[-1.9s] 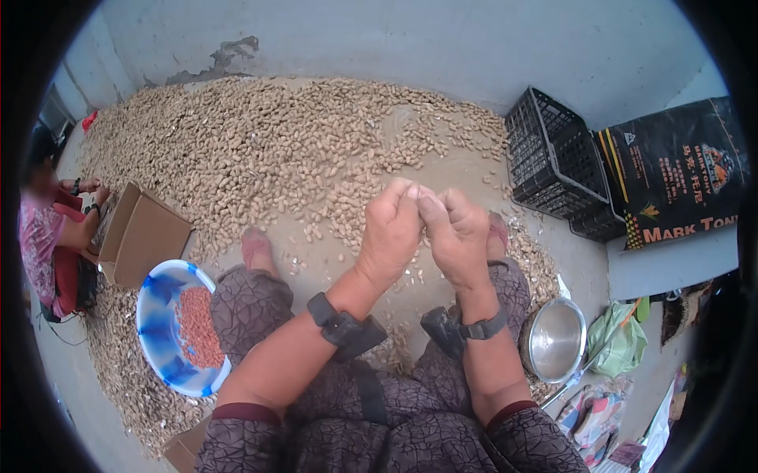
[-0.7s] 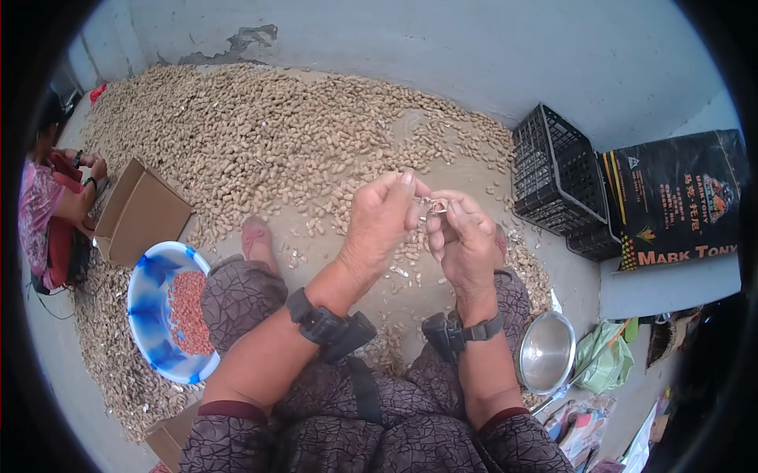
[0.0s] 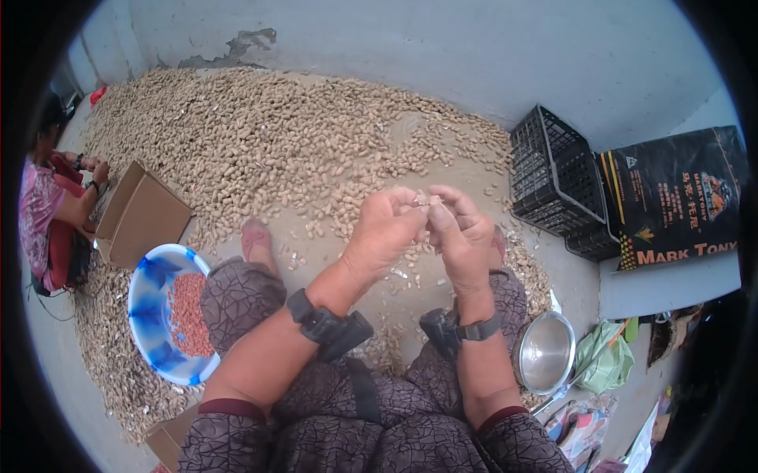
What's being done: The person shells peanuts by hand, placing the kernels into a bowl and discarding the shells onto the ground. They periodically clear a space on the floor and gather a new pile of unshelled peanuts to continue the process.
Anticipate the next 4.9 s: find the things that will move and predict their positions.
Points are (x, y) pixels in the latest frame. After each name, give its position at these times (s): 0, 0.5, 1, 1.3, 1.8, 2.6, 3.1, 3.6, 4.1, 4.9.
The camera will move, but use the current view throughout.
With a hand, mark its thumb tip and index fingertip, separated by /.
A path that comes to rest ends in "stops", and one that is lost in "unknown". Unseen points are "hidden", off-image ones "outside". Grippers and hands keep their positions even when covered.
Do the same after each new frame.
peanut pod: (424, 200) (428, 197) (426, 198) (419, 195) (431, 198) (447, 204) (440, 212) (436, 207) (441, 211) (458, 218)
left hand: (428, 209)/(431, 207) (428, 201)/(426, 206) (426, 208)/(426, 207) (424, 206)/(424, 207) (443, 199)/(433, 214) (445, 200)/(446, 221) (437, 198)/(437, 228) (450, 208)/(443, 230) (448, 218)/(447, 232) (453, 215)/(457, 226)
right hand: (436, 205)/(430, 193) (441, 202)/(434, 198) (442, 200)/(434, 204) (435, 198)/(426, 194) (450, 202)/(436, 199) (457, 208)/(448, 211) (452, 211)/(443, 211) (455, 211)/(450, 215) (457, 209)/(451, 215) (472, 219)/(462, 209)

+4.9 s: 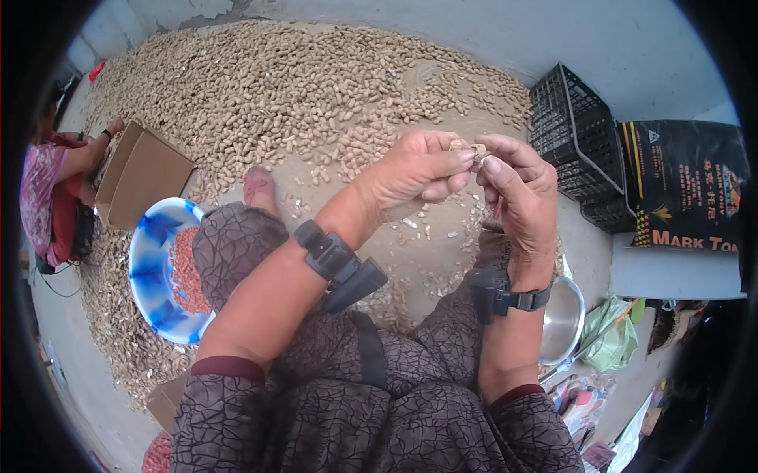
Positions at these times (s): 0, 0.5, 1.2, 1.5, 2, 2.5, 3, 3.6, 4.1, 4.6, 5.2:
peanut pod: (476, 155) (467, 164) (464, 218) hidden hidden hidden hidden hidden hidden hidden hidden
handful of unshelled peanuts: hidden hidden hidden hidden hidden hidden (424, 195) (422, 205) (403, 191) (412, 187) (458, 141)
left hand: (471, 151)/(475, 164) (463, 166)/(465, 175) (427, 150)/(432, 169) (375, 105)/(386, 117) (323, 105)/(333, 125) (349, 103)/(358, 129) (353, 98)/(356, 125) (354, 97)/(361, 127) (355, 93)/(359, 124) (363, 82)/(378, 101) (429, 115)/(433, 132)
right hand: (492, 157)/(481, 146) (477, 166)/(478, 160) (469, 204)/(470, 210) (431, 182)/(437, 184) (392, 211)/(403, 204) (394, 214)/(401, 217) (421, 182)/(421, 188) (428, 188)/(421, 198) (400, 191)/(407, 189) (411, 170)/(408, 170) (452, 108)/(448, 111)

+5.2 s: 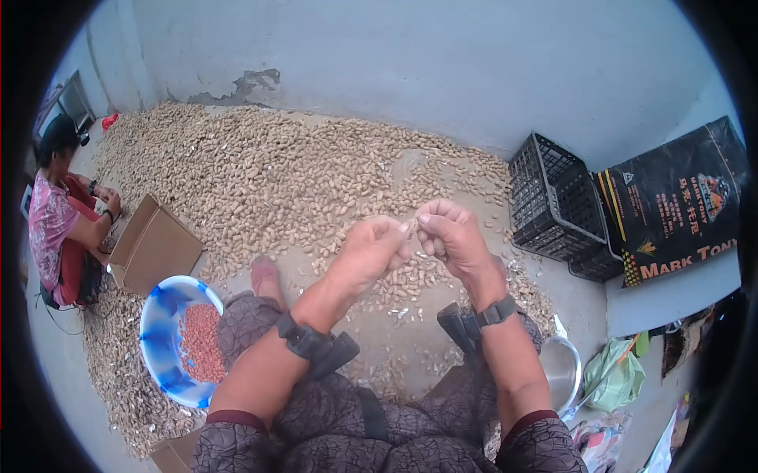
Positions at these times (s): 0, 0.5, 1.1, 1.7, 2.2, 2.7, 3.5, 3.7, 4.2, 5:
handful of unshelled peanuts: (430, 244) (451, 263) (437, 267) (442, 269) (431, 273) (429, 275) (451, 280) (443, 284) (441, 276) hidden
peanut pod: (412, 225) (439, 239) (428, 242) (431, 245) (422, 245) (417, 244) hidden hidden hidden hidden
peanut pod: hidden hidden hidden hidden hidden hidden hidden (435, 268) (418, 253) (394, 264)
left hand: (405, 226)/(409, 238) (439, 237)/(441, 245) (417, 235)/(427, 258) (420, 233)/(431, 259) (414, 234)/(419, 248) (405, 227)/(421, 252) (431, 259)/(443, 261) (437, 264)/(444, 260) (402, 232)/(417, 255) (393, 261)/(409, 261)
right hand: (424, 217)/(421, 219) (448, 232)/(444, 237) (437, 238)/(437, 243) (441, 242)/(440, 243) (433, 242)/(430, 249) (431, 246)/(427, 247) (444, 239)/(431, 257) (435, 234)/(422, 254) (434, 258)/(424, 241) (401, 270)/(393, 255)

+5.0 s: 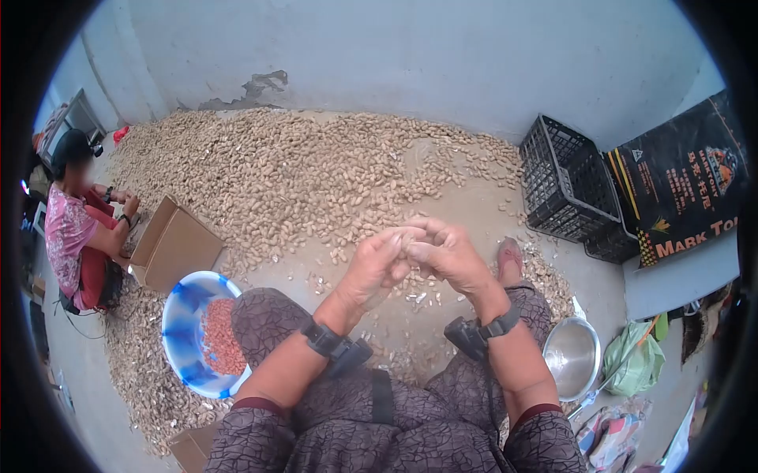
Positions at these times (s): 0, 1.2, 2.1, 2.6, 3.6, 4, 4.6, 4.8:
left hand: (403, 237)/(419, 236) (402, 228)/(430, 233) (397, 230)/(410, 225) (391, 227)/(404, 229) (389, 235)/(402, 251) (384, 234)/(394, 251) (399, 255)/(407, 253) (403, 260)/(405, 255)
right hand: (410, 244)/(403, 232) (408, 239)/(399, 235) (407, 228)/(405, 239) (404, 231)/(399, 238) (406, 246)/(413, 251) (404, 244)/(408, 249) (414, 238)/(410, 242) (419, 243)/(414, 245)

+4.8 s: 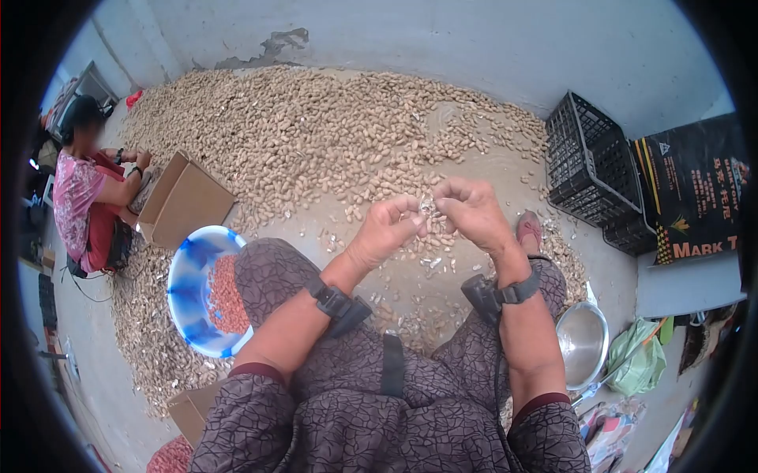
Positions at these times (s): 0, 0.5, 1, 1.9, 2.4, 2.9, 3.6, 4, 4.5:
peanut pod: (428, 208) (427, 208) (429, 211) (413, 198) (418, 208) (410, 215) (411, 225) (407, 214) hidden
left hand: (423, 218)/(425, 213) (424, 214)/(426, 210) (427, 217)/(427, 224) (404, 196)/(412, 197) (416, 208)/(415, 217) (412, 208)/(413, 222) (397, 205)/(404, 202) (408, 209)/(414, 205) (393, 207)/(414, 224)
right hand: (441, 200)/(435, 203) (432, 209)/(432, 206) (435, 215)/(437, 217) (408, 206)/(410, 208) (414, 221)/(425, 219) (412, 226)/(425, 228) (423, 230)/(429, 233) (417, 218)/(421, 225) (454, 228)/(459, 242)

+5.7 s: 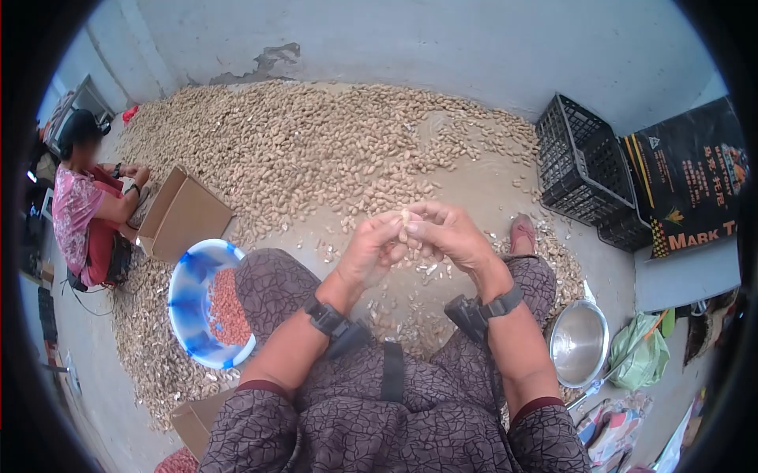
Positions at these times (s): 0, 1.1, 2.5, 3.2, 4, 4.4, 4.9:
peanut pod: (405, 218) (409, 228) (393, 227) (402, 233) (413, 242) (410, 244) hidden
left hand: (399, 218)/(414, 223) (412, 239)/(411, 240) (389, 218)/(391, 221) (397, 223)/(407, 239) (410, 242)/(417, 254) (405, 247)/(409, 251) (399, 227)/(409, 241)
right hand: (410, 224)/(404, 219) (415, 224)/(418, 231) (397, 232)/(400, 234) (412, 233)/(417, 229) (416, 248)/(426, 239) (417, 252)/(421, 246) (438, 256)/(448, 263)

